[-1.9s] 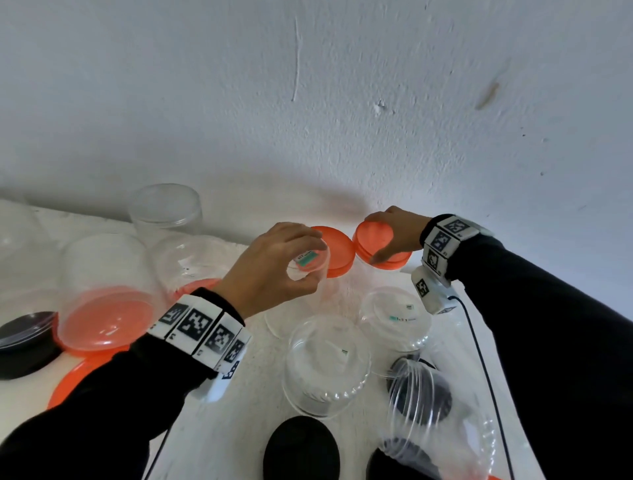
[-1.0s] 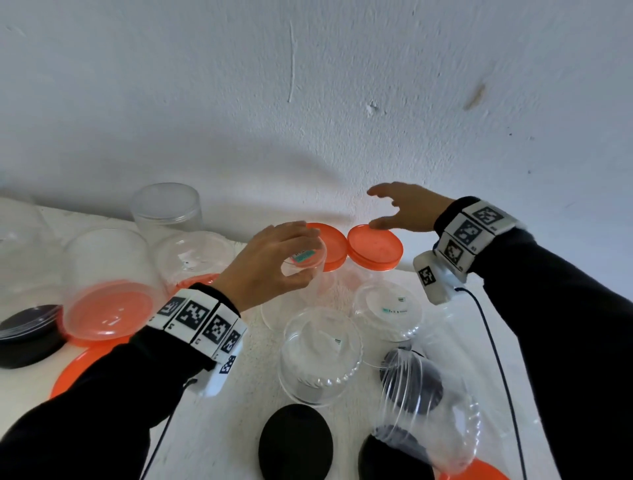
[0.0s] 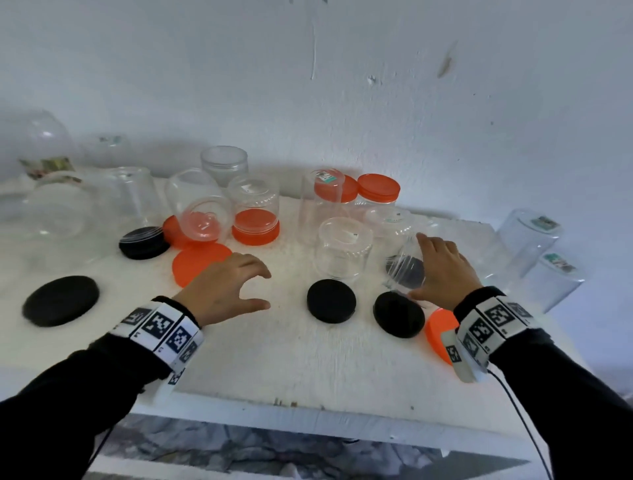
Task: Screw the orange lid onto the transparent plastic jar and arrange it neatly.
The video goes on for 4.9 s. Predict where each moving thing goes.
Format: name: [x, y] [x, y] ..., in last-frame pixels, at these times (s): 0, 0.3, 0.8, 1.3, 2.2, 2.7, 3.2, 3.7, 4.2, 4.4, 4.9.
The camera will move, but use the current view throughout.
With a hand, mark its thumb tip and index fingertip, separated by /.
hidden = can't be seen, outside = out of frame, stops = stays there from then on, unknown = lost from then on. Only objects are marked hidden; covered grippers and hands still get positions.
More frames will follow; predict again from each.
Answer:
wide clear plastic jar: [411, 265] [388, 252] [284, 286] [272, 289] [263, 292] [263, 307] [285, 320] stops
orange lid: [200, 263] [208, 265] [211, 266] [208, 274] [187, 264] [258, 276] [292, 292] [299, 291] [294, 296] stops
left hand: [271, 301]/[273, 274] [226, 297]/[229, 255] [204, 292]/[218, 253] [187, 297]/[210, 261] [153, 291]/[185, 252] [228, 309]/[258, 259] [277, 327]/[295, 275] [280, 335]/[282, 257] [279, 331]/[289, 267] stops
right hand: [404, 296]/[418, 232] [383, 291]/[407, 222] [265, 308]/[303, 253] [245, 310]/[293, 258] [246, 320]/[278, 272] [255, 331]/[278, 279] [279, 340]/[302, 284] [287, 324]/[290, 247] [279, 325]/[256, 265] [258, 313]/[276, 257] [260, 311]/[272, 260]

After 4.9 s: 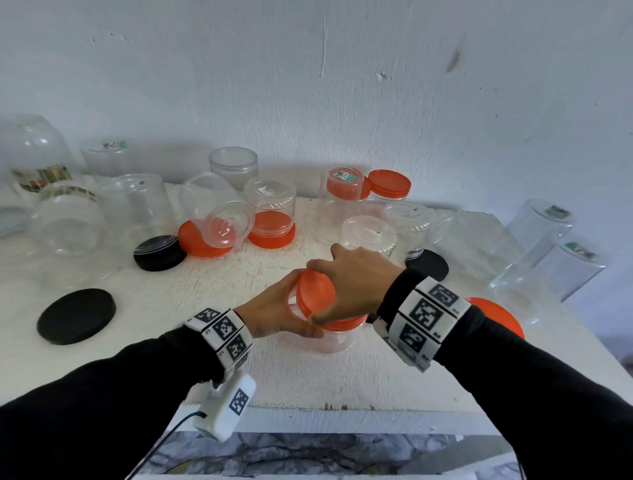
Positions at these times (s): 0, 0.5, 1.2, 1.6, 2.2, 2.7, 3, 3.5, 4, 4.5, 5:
wide clear plastic jar: [327, 322] [328, 322] [328, 322] [328, 322] [329, 322] [330, 322] [330, 322] [330, 322] [333, 321] [387, 300] [464, 185]
orange lid: [330, 300] [332, 299] [331, 300] [331, 300] [332, 298] [332, 299] [333, 300] [333, 301] [333, 300] [386, 282] [488, 181]
left hand: [326, 336]/[321, 272] [327, 337]/[321, 271] [330, 342]/[323, 274] [328, 341]/[324, 273] [327, 343]/[321, 272] [328, 344]/[322, 273] [327, 343]/[323, 271] [324, 340]/[320, 275] [326, 344]/[318, 275] [371, 319]/[350, 244] [345, 205]/[344, 186]
right hand: [306, 318]/[306, 264] [310, 319]/[307, 264] [328, 331]/[292, 278] [329, 329]/[296, 274] [305, 315]/[310, 253] [307, 320]/[310, 262] [321, 329]/[299, 270] [332, 334]/[295, 275] [315, 326]/[306, 264] [366, 300]/[363, 236] [462, 191]/[501, 148]

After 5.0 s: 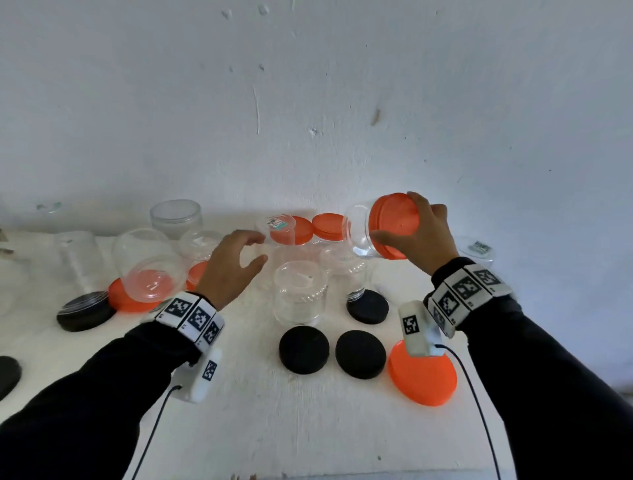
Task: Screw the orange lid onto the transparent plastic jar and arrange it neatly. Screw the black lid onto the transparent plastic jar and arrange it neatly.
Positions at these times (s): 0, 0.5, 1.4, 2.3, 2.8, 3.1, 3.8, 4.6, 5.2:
wide clear plastic jar: [372, 230] [375, 213] [337, 235] [330, 248] stops
orange lid: [394, 226] [386, 206] [340, 225] [331, 234] stops
tall clear plastic jar: [404, 284] [404, 284] [404, 284] [404, 284] [404, 284] [404, 284] [393, 278] [398, 286] [398, 311]
black lid: [360, 353] [360, 353] [360, 353] [360, 353] [360, 353] [360, 353] [360, 353] [364, 357] [322, 330]
left hand: [265, 254]/[264, 235] [288, 242]/[279, 215] [287, 238]/[286, 219] [288, 239]/[286, 220] [288, 240]/[285, 222] [288, 240]/[284, 222] [299, 221]/[297, 206] [354, 381]/[382, 336] [330, 356]/[335, 320]
right hand: [373, 235]/[407, 194] [371, 213]/[395, 182] [331, 233]/[332, 208] [328, 220]/[327, 205] [359, 249]/[359, 231] [378, 297]/[385, 255] [391, 297]/[394, 254] [393, 303]/[415, 257] [383, 334]/[417, 295]

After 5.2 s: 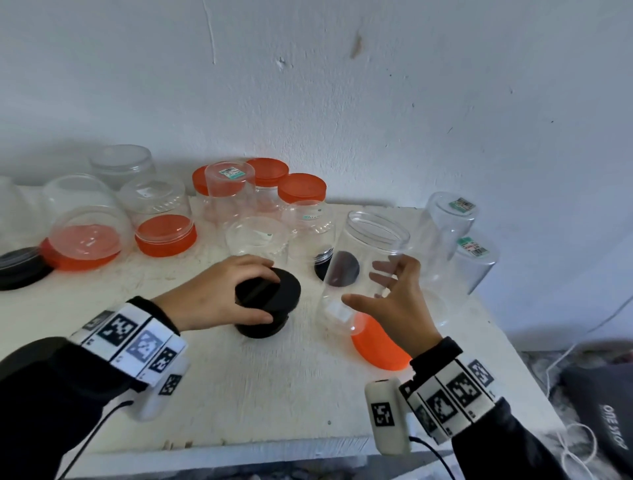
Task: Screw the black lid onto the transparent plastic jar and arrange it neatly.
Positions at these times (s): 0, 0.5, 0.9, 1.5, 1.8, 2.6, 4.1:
tall clear plastic jar: [362, 272] [328, 284] [324, 288] [321, 300] [320, 299] [317, 300] [316, 306]
black lid: [269, 291] [264, 268] [258, 247] [332, 258] [330, 256] [328, 257] [323, 261]
left hand: [272, 320]/[287, 281] [270, 304]/[277, 249] [266, 278]/[265, 227] [338, 295]/[342, 241] [337, 292]/[341, 237] [330, 312]/[306, 230] [334, 313]/[324, 252]
right hand: [341, 296]/[383, 254] [311, 320]/[346, 261] [312, 328]/[338, 266] [313, 330]/[338, 264] [312, 330]/[336, 266] [311, 274]/[314, 205] [314, 296]/[284, 249]

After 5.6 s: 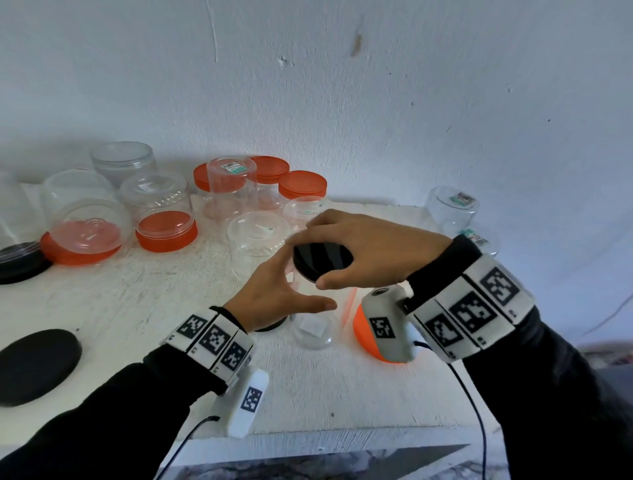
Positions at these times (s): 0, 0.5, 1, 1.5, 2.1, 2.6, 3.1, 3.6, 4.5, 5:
tall clear plastic jar: [320, 298] [321, 298] [320, 297] [320, 298] [318, 298] [337, 271] [362, 158] [346, 181] stops
black lid: [325, 257] [326, 259] [324, 257] [323, 256] [321, 256] [342, 213] [383, 129] [351, 156] [341, 153] [346, 155]
left hand: [339, 302]/[318, 237] [336, 302]/[316, 233] [333, 302]/[316, 234] [336, 302]/[316, 238] [336, 304]/[318, 242] [321, 282]/[312, 223] [292, 239]/[276, 213] [283, 243]/[279, 219] stops
right hand: [307, 283]/[283, 237] [314, 286]/[281, 239] [312, 284]/[286, 235] [299, 276]/[291, 235] [296, 278]/[288, 230] [318, 229]/[314, 189] [366, 142]/[385, 102] [341, 166]/[351, 144] [335, 165]/[344, 151] [317, 151]/[323, 135]

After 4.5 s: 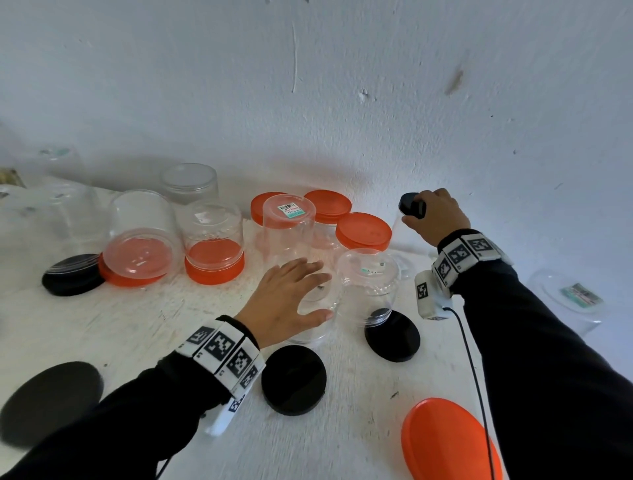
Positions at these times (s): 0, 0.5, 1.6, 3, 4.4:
tall clear plastic jar: [603, 380] [603, 380] [559, 413] [360, 331] [314, 368]
black lid: [294, 379] [294, 379] [299, 387] [252, 336] [327, 321]
left hand: [330, 313]/[332, 274] [329, 314]/[329, 274] [296, 446]/[353, 385] [256, 389]/[279, 315] [336, 372]/[349, 304]
right hand: [406, 217]/[419, 201] [390, 213]/[400, 193] [538, 409]/[543, 336] [342, 395]/[373, 351] [312, 400]/[332, 349]

